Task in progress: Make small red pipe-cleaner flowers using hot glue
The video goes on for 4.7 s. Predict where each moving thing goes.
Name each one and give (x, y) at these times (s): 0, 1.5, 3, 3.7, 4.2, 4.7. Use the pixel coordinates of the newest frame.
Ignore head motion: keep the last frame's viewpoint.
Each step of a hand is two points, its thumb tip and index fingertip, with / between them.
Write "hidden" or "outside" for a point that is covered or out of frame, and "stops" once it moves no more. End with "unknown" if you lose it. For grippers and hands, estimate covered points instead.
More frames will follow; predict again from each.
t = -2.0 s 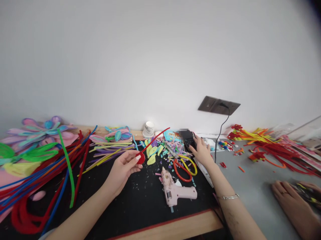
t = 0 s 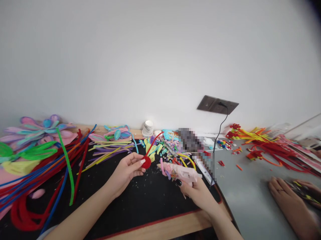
pink hot glue gun: (181, 173) (174, 173) (173, 172) (172, 173) (179, 167) (239, 161)
right hand: (178, 182)/(174, 179) (171, 182)/(167, 178) (170, 181)/(166, 175) (170, 181)/(165, 176) (177, 174)/(173, 174) (232, 168)/(235, 166)

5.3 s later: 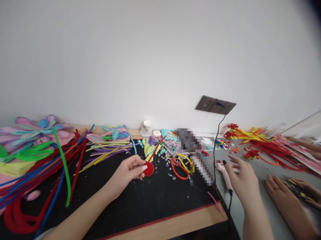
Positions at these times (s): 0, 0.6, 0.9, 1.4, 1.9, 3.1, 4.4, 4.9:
red pipe-cleaner coil: (149, 169) (148, 167) (146, 162) (143, 159) (142, 158) (142, 156) (143, 160) (143, 160)
left hand: (148, 167)/(143, 167) (148, 164)/(143, 166) (144, 161)/(141, 161) (141, 159)/(138, 159) (140, 157)/(138, 158) (141, 157)/(136, 152) (145, 162)/(143, 156) (144, 161)/(143, 156)
right hand: (225, 163)/(227, 158) (161, 156)/(155, 159) (160, 158)/(153, 159) (157, 160)/(151, 161) (154, 163)/(148, 161) (151, 166)/(144, 159) (153, 163)/(150, 161) (153, 163)/(148, 159)

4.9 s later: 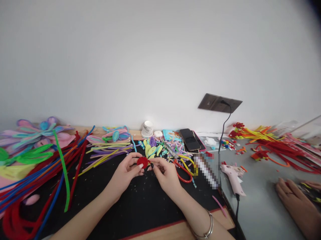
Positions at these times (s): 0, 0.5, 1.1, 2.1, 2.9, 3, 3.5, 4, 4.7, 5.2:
red pipe-cleaner coil: (143, 163) (143, 162) (144, 163) (144, 167) (142, 162) (142, 162) (141, 162) (142, 162) (146, 168) (147, 168)
pink hot glue gun: (233, 177) (233, 177) (233, 177) (233, 177) (233, 177) (233, 177) (236, 174) (246, 177) (174, 175) (174, 175)
right hand: (154, 166)/(148, 162) (155, 166)/(151, 165) (154, 166)/(150, 166) (155, 165)/(150, 165) (203, 161)/(205, 151) (225, 170)/(232, 162) (230, 179)/(235, 177) (227, 175)/(225, 169) (169, 181)/(167, 182) (170, 182)/(166, 180)

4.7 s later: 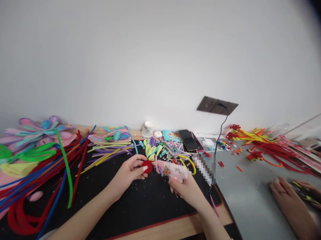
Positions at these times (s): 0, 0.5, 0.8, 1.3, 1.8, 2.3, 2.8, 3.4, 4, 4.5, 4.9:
pink hot glue gun: (175, 171) (174, 171) (174, 171) (174, 171) (174, 171) (173, 173) (172, 174) (170, 177) (171, 174) (182, 167) (248, 163)
right hand: (169, 179)/(167, 180) (170, 180)/(166, 178) (170, 180)/(168, 179) (169, 179)/(166, 178) (170, 179)/(165, 178) (169, 182)/(168, 183) (169, 183)/(170, 187) (168, 186)/(166, 187) (169, 183)/(166, 182) (177, 174)/(174, 169) (233, 165)/(232, 165)

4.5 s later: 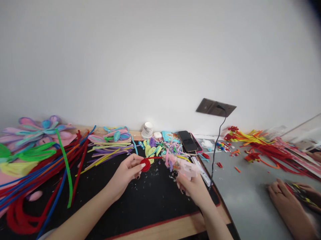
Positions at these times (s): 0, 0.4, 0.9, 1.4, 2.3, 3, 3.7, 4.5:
pink hot glue gun: (183, 167) (246, 163) (228, 173) stops
right hand: (177, 174)/(174, 170) (231, 165)/(231, 166) (227, 174)/(233, 175) (186, 149)/(189, 139) (186, 147)/(192, 138) (165, 160)/(159, 152) (164, 161)/(158, 158) (187, 146)/(191, 140)

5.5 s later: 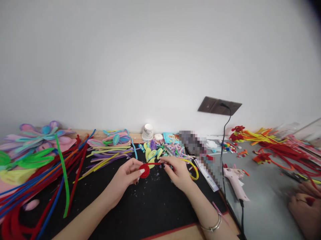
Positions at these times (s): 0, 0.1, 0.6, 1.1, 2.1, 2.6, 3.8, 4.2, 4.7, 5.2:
left hand: (146, 170)/(142, 169) (146, 170)/(142, 170) (145, 170)/(142, 169) (145, 168)/(142, 168) (143, 166)/(140, 165) (143, 167)/(139, 166) (147, 170)/(146, 166) (143, 167)/(143, 162) (143, 167)/(142, 160) (144, 167)/(144, 160)
right hand: (165, 165)/(159, 160) (163, 166)/(158, 163) (162, 166)/(156, 165) (162, 168)/(155, 166) (158, 173)/(150, 170) (156, 174)/(150, 173) (156, 174)/(151, 176) (157, 173)/(149, 169) (155, 173)/(149, 173) (155, 173)/(149, 173)

